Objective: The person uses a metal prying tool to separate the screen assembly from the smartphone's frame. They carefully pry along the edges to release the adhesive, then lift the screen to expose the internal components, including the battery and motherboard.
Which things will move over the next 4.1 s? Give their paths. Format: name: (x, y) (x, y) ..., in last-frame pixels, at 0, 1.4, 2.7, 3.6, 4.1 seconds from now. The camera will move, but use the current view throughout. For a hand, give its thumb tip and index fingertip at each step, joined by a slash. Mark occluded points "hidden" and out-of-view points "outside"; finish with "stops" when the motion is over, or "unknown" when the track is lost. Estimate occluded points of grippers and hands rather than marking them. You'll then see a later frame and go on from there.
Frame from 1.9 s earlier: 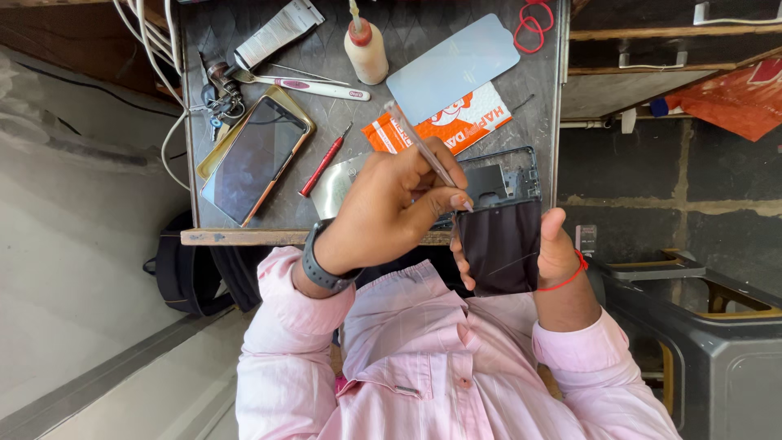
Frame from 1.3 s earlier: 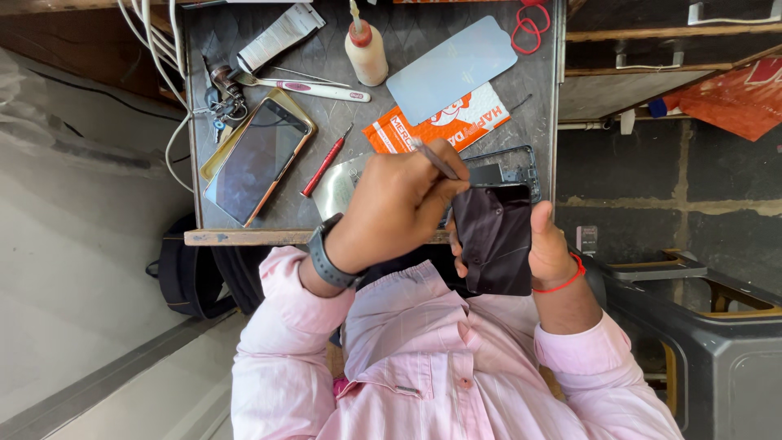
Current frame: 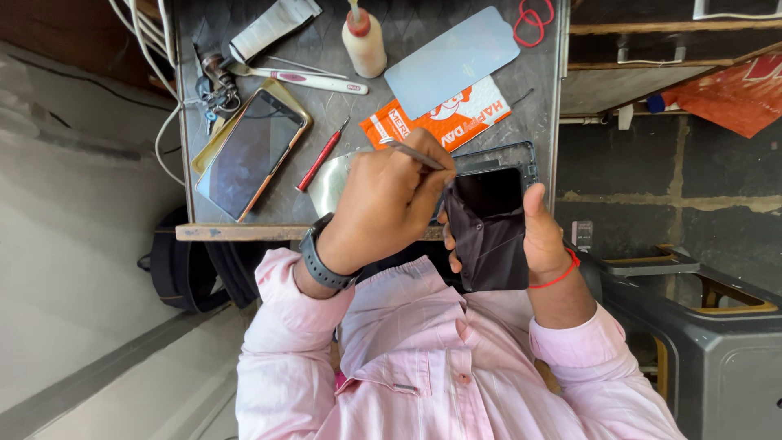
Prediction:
metal prying tool: (419, 158) (433, 154) (372, 273) (380, 257) (395, 242)
black smartphone screen assembly: (487, 229) (497, 251) (502, 240) stops
left hand: (446, 171)/(445, 170) (462, 204)/(458, 194) (447, 249)/(430, 244) (442, 249)/(431, 245) (455, 250)/(441, 244)
right hand: (544, 182)/(453, 184) (560, 219)/(457, 211) (562, 281)/(466, 208) (554, 287)/(468, 210) (546, 279)/(465, 217)

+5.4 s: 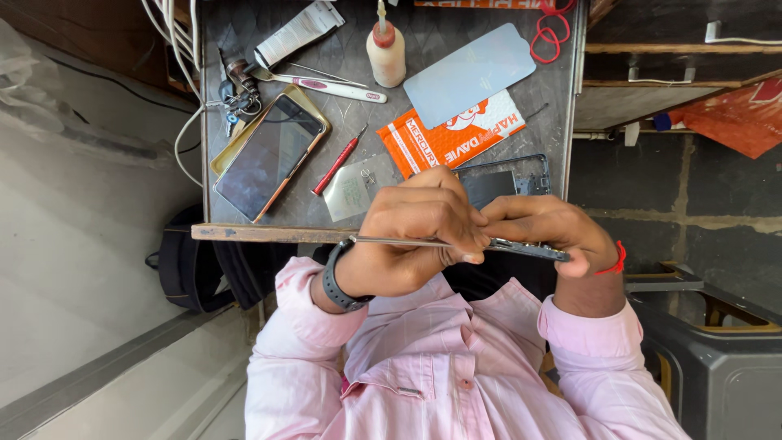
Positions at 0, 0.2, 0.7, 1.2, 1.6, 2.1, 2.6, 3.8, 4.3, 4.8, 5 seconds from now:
metal prying tool: (415, 242) (424, 226) (442, 173) (438, 169) (436, 195) (451, 220) (449, 220) (478, 282) (494, 315) (479, 282) (468, 266)
black smartphone screen assembly: (527, 249) (528, 242) (521, 239) (515, 243) (532, 234) (530, 239) (532, 239) (541, 234) (559, 234) (552, 242) (546, 243)
left hand: (483, 256)/(469, 250) (483, 244)/(466, 237) (473, 188)/(486, 192) (459, 183)/(464, 197) (466, 195)/(476, 195) (485, 201)/(483, 204) (482, 205)/(483, 210) (503, 240)/(505, 234) (528, 266)/(525, 258) (519, 261)/(512, 256) (510, 249)/(504, 247)
right hand: (582, 268)/(486, 234) (592, 252)/(488, 229) (598, 201)/(476, 204) (578, 213)/(480, 209) (593, 192)/(499, 208) (592, 193)/(502, 211) (591, 195)/(501, 207) (600, 195)/(541, 194) (606, 205)/(541, 222) (605, 209)/(542, 220) (604, 212)/(547, 211)

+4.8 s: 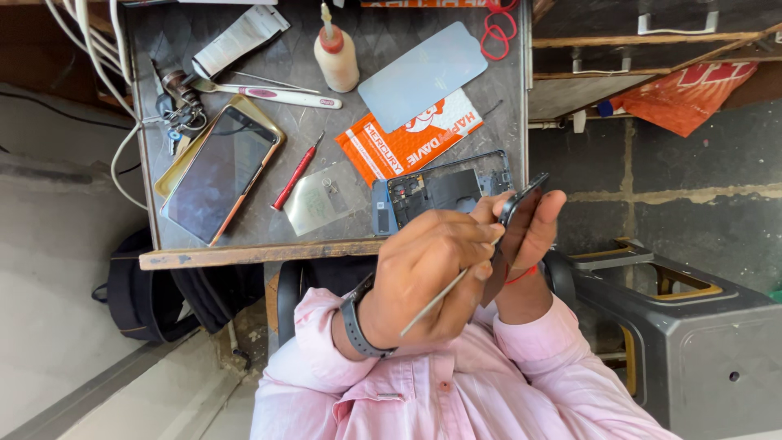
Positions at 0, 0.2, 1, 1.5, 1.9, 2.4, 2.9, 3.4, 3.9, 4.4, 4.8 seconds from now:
metal prying tool: (447, 290) (435, 275) (389, 216) (401, 241) (400, 262) (401, 232) (410, 232) (410, 238) (417, 249) (408, 233) (411, 228)
black smartphone screen assembly: (514, 236) (509, 236) (492, 231) (497, 239) (500, 240) (498, 235) (491, 231) (493, 234) (492, 235) (493, 243) (492, 244)
left hand: (484, 264)/(476, 261) (474, 254)/(468, 252) (413, 217)/(423, 212) (436, 233)/(436, 230) (443, 238)/(442, 240) (429, 226)/(442, 226) (439, 217)/(449, 220) (442, 221)/(445, 228) (446, 236)/(446, 231) (435, 225)/(447, 238) (438, 225)/(450, 236)
right hand: (560, 198)/(503, 215) (559, 201)/(507, 205) (572, 207)/(451, 193) (574, 226)/(459, 220) (581, 228)/(464, 220) (555, 193)/(462, 209) (548, 184)/(467, 189) (550, 185)/(468, 199) (545, 192)/(474, 200) (540, 185)/(475, 204) (535, 187)/(479, 207)

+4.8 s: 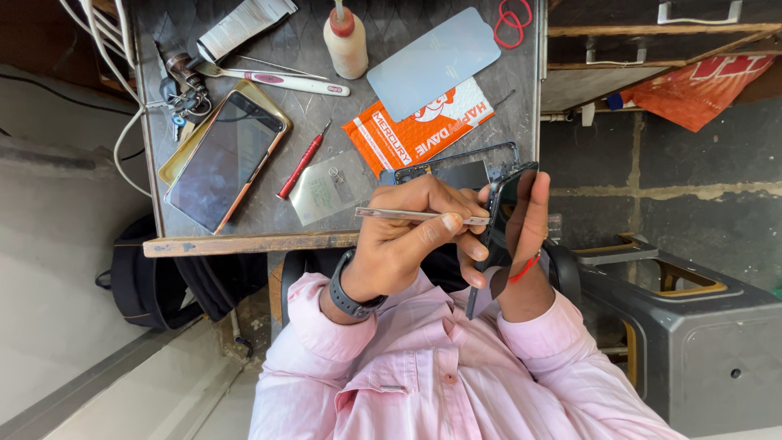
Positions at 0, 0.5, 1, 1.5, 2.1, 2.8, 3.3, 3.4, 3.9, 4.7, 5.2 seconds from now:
metal prying tool: (423, 216) (424, 219) (422, 221) (416, 234) (393, 225) (404, 219) (401, 236) (402, 243) (394, 238) (410, 265) (413, 274)
black smartphone screen assembly: (502, 236) (502, 241) (499, 244) (495, 223) (491, 220) (494, 229) (487, 225) (489, 226) (490, 221) stops
left hand: (451, 214)/(463, 226) (457, 222)/(465, 233) (458, 221)/(468, 232) (448, 218)/(445, 223) (426, 216)/(430, 213) (433, 216)/(433, 220) (431, 224)/(431, 222) (430, 231)/(430, 226) (434, 234)/(429, 237) (431, 259)/(430, 255) (434, 262)/(431, 260)
right hand: (548, 179)/(491, 198) (539, 177)/(490, 202) (536, 176)/(486, 203) (555, 164)/(469, 177) (561, 174)/(465, 163) (559, 180)/(480, 173) (548, 176)/(468, 162) (552, 176)/(469, 165) (552, 173)/(469, 163) (551, 161)/(473, 155) (551, 159)/(470, 150)

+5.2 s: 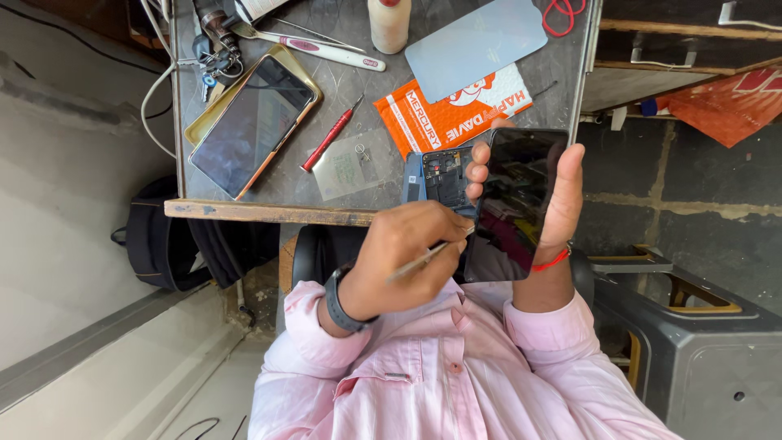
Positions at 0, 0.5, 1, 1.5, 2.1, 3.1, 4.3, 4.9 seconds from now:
metal prying tool: (430, 254) (419, 246) (430, 261) (425, 268) (423, 255) (358, 208) (431, 186) (431, 256)
black smartphone screen assembly: (514, 204) (516, 210) (535, 189) (538, 183) (527, 201) (528, 223) (501, 244) (500, 231)
left hand: (453, 244)/(450, 242) (453, 246)/(446, 248) (457, 254)/(455, 255) (453, 256)/(451, 252) (456, 269)/(448, 270) (392, 205)/(385, 201) (459, 202)/(450, 200) (458, 237)/(465, 234)
right hand: (587, 148)/(501, 133) (594, 154)/(501, 141) (616, 135)/(530, 122) (627, 133)/(543, 110) (599, 144)/(523, 125) (626, 188)/(516, 158) (567, 264)/(467, 213) (556, 258)/(467, 196)

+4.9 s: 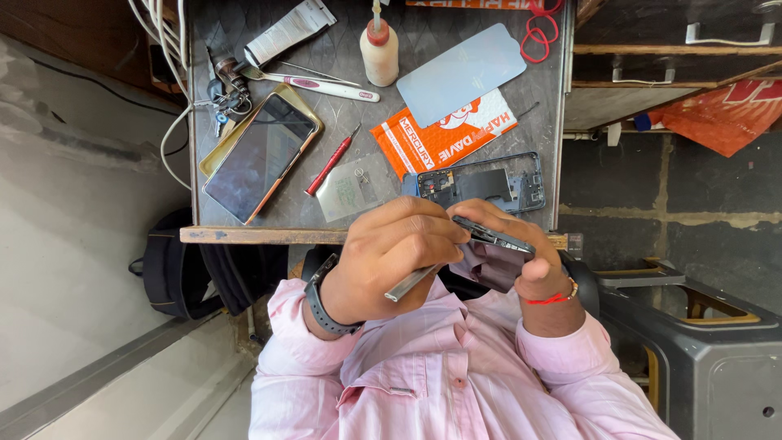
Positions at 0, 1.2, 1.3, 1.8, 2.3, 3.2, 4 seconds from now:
metal prying tool: (422, 273) (469, 231) (468, 241) (473, 282) (439, 152) (443, 194) (464, 210)
black smartphone screen assembly: (491, 248) (492, 269) (493, 270) (501, 268) (474, 253) (480, 263) (472, 271)
left hand: (447, 255)/(449, 251) (495, 247)/(492, 240) (497, 251)/(495, 245) (497, 270)/(506, 262) (469, 185)/(457, 174) (482, 214)/(470, 212) (483, 232)/(482, 224)
right hand: (542, 271)/(460, 217) (532, 282)/(458, 239) (530, 284)/(468, 260) (526, 279)/(467, 250) (507, 216)/(437, 221) (502, 228)/(439, 225) (488, 233)/(440, 235)

